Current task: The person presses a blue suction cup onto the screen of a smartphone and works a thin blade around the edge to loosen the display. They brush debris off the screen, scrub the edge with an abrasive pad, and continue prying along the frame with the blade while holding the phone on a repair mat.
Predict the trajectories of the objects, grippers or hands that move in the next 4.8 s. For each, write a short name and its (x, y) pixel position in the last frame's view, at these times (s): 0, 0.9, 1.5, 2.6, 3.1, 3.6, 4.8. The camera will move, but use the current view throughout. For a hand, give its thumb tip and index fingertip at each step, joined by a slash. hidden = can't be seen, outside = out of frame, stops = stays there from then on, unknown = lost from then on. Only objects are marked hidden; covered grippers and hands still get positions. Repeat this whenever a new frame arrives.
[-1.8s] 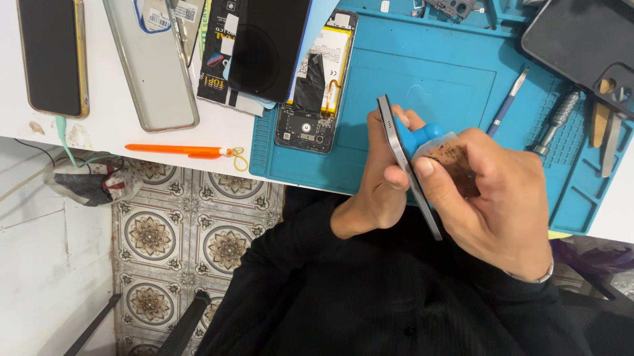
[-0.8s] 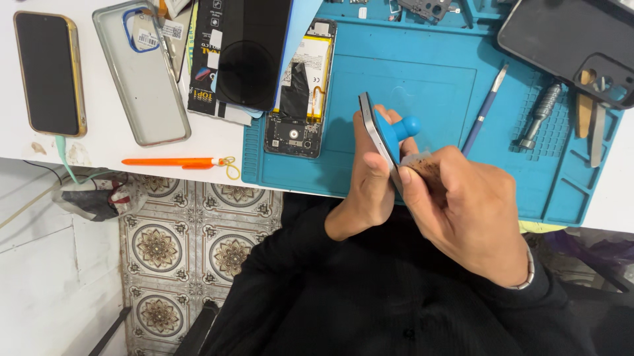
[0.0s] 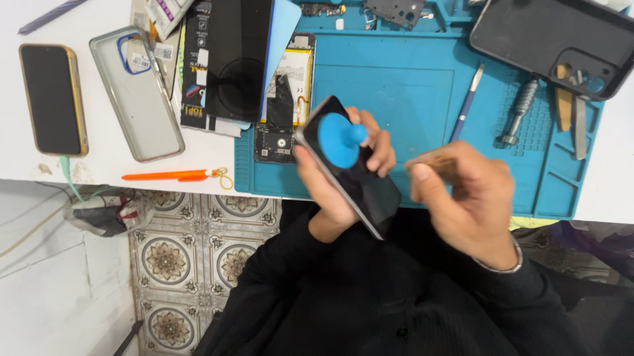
silver-framed smartphone: (349, 166) (338, 119) (336, 124) (337, 144) (351, 144) (365, 145) (358, 142)
blue suction cup: (343, 138) (293, 103) (288, 105) (289, 131) (331, 141) (355, 148) (346, 148)
thin translucent plastic pry card: (428, 160) (431, 161) (426, 175) (464, 165) (448, 154) (436, 132) (420, 125)
left hand: (289, 147)/(357, 129) (240, 138)/(295, 47) (244, 125)/(299, 52) (241, 141)/(307, 71) (261, 165)/(349, 81) (286, 154)/(363, 101) (283, 151)/(355, 105)
right hand: (416, 167)/(417, 169) (420, 166)/(412, 174) (409, 177)/(404, 189) (442, 170)/(443, 167) (435, 154)/(445, 143) (421, 129)/(433, 118) (408, 132)/(416, 124)

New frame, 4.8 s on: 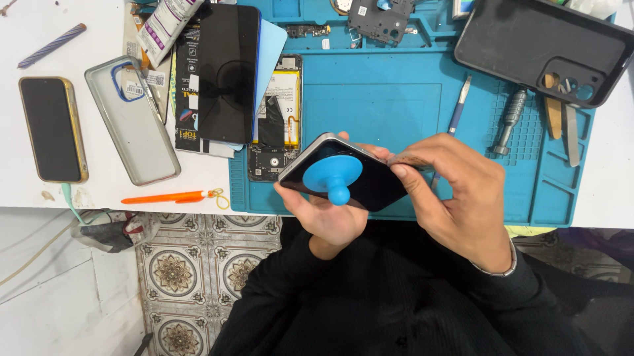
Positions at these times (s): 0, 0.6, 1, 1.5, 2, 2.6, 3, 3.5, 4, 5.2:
silver-framed smartphone: (347, 173) (353, 191) (354, 196) (356, 201) (362, 194) (348, 177) (333, 178) (328, 176) (335, 164) (386, 191)
blue suction cup: (335, 179) (318, 170) (319, 175) (320, 180) (337, 187) (352, 185) (343, 183) (337, 180) (347, 173) (386, 204)
thin translucent plastic pry card: (404, 159) (407, 199) (409, 228) (408, 228) (437, 225) (414, 236) (363, 215) (358, 226) (376, 217) (436, 191)
left hand: (273, 184)/(342, 137) (287, 142)/(341, 146) (293, 142)/(345, 162) (291, 142)/(348, 168) (272, 168)/(371, 161) (280, 208)/(377, 144) (291, 213)/(352, 146) (284, 202)/(342, 144) (271, 171)/(355, 142) (407, 212)/(423, 174)
right hand: (393, 166)/(400, 159) (412, 211)/(417, 203) (408, 219)/(414, 211) (406, 220)/(412, 209) (445, 223)/(451, 216) (352, 213)/(415, 211) (342, 182)/(376, 194) (342, 177)/(371, 202) (339, 179)/(388, 192) (460, 165)/(481, 158)

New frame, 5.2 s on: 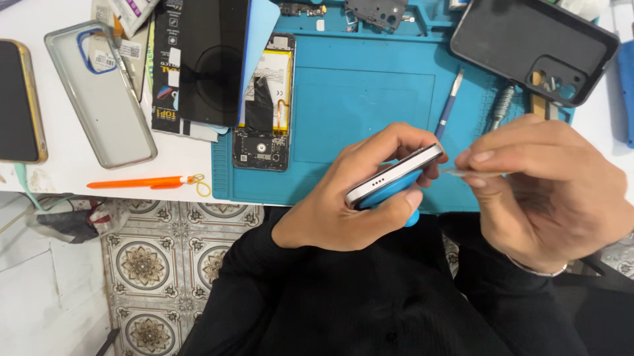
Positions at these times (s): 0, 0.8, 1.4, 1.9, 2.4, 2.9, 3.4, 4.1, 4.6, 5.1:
silver-framed smartphone: (394, 178) (390, 172) (367, 179) (354, 152) (361, 164) (354, 178) (348, 177) (364, 176) stops
blue suction cup: (394, 191) (402, 194) (377, 173) (362, 147) (369, 153) (360, 165) (355, 165) (367, 180) stops
thin translucent plastic pry card: (471, 173) (430, 171) (489, 119) (412, 152) (410, 127) (404, 119) stops
blue-handled blade knife: (447, 111) (447, 111) (447, 111) (447, 111) (447, 111) (440, 100) (474, 101) (508, 140) (501, 141) (513, 148)
left hand: (416, 199)/(432, 162) (417, 198)/(430, 164) (359, 142)/(413, 143) (296, 125)/(389, 97) (294, 106)/(404, 103) (296, 103)/(405, 125) (297, 106)/(398, 124) (331, 117)/(406, 161) (330, 117)/(406, 150) (329, 115)/(404, 160)
right hand: (469, 153)/(491, 147) (434, 144)/(438, 147) (479, 128)/(495, 115) (411, 164)/(415, 144) (426, 130)/(443, 135) (433, 110)/(441, 115) (448, 100)/(473, 92) (478, 156)/(476, 146) (464, 151)/(460, 148) (450, 156)/(448, 154)

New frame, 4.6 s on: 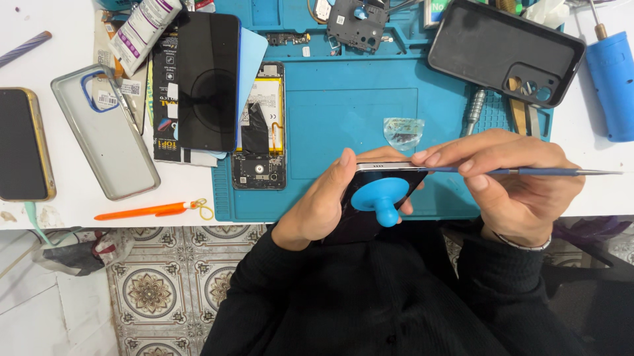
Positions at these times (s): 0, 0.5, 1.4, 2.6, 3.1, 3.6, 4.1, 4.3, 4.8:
silver-framed smartphone: (378, 193) (379, 196) (385, 200) (392, 193) (402, 205) (405, 206) (402, 208) (401, 209) (393, 207)
blue suction cup: (381, 198) (383, 199) (389, 202) (398, 199) (403, 211) (405, 215) (405, 218) (405, 219) (399, 218)
blue-handled blade knife: (515, 171) (526, 180) (520, 173) (539, 236) (562, 165) (562, 160) (548, 247) (546, 252) (532, 240)
left hand: (344, 145)/(416, 167) (342, 143)/(414, 176) (361, 149)/(418, 184) (374, 150)/(427, 169) (385, 164)/(429, 184) (390, 168)/(431, 199) (382, 171)/(436, 203) (383, 174)/(435, 202) (369, 162)/(432, 186)
right hand: (473, 167)/(468, 164) (461, 172)/(458, 171) (457, 175)/(454, 168) (450, 203)/(447, 192) (474, 176)/(466, 171) (479, 180)/(470, 173) (432, 232)/(446, 209) (431, 232)/(445, 209) (435, 225)/(439, 200)

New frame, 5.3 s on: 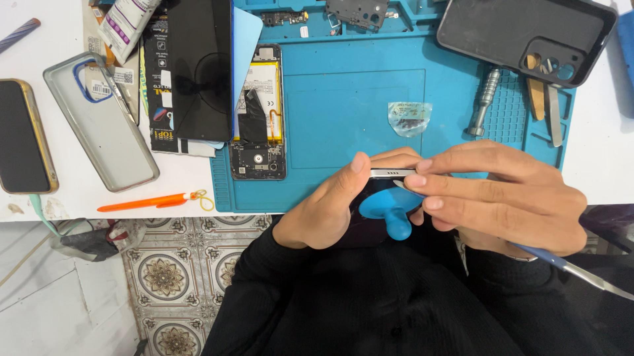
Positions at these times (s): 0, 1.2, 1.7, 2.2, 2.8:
silver-framed smartphone: (384, 198) (382, 187) (379, 186) (374, 181) (377, 186)
blue suction cup: (391, 208) (390, 196) (388, 192) (385, 185) (387, 192)
blue-handled blade knife: (515, 243) (500, 236) (496, 229) (488, 222) (502, 230)
left hand: (360, 150)/(428, 172) (361, 142)/(423, 149) (359, 142)/(419, 143) (355, 135)/(407, 135) (354, 138)/(416, 142)
right hand: (424, 214)/(429, 190) (405, 191)/(417, 174) (403, 191)/(414, 169) (400, 183)/(409, 162) (406, 186)/(419, 168)

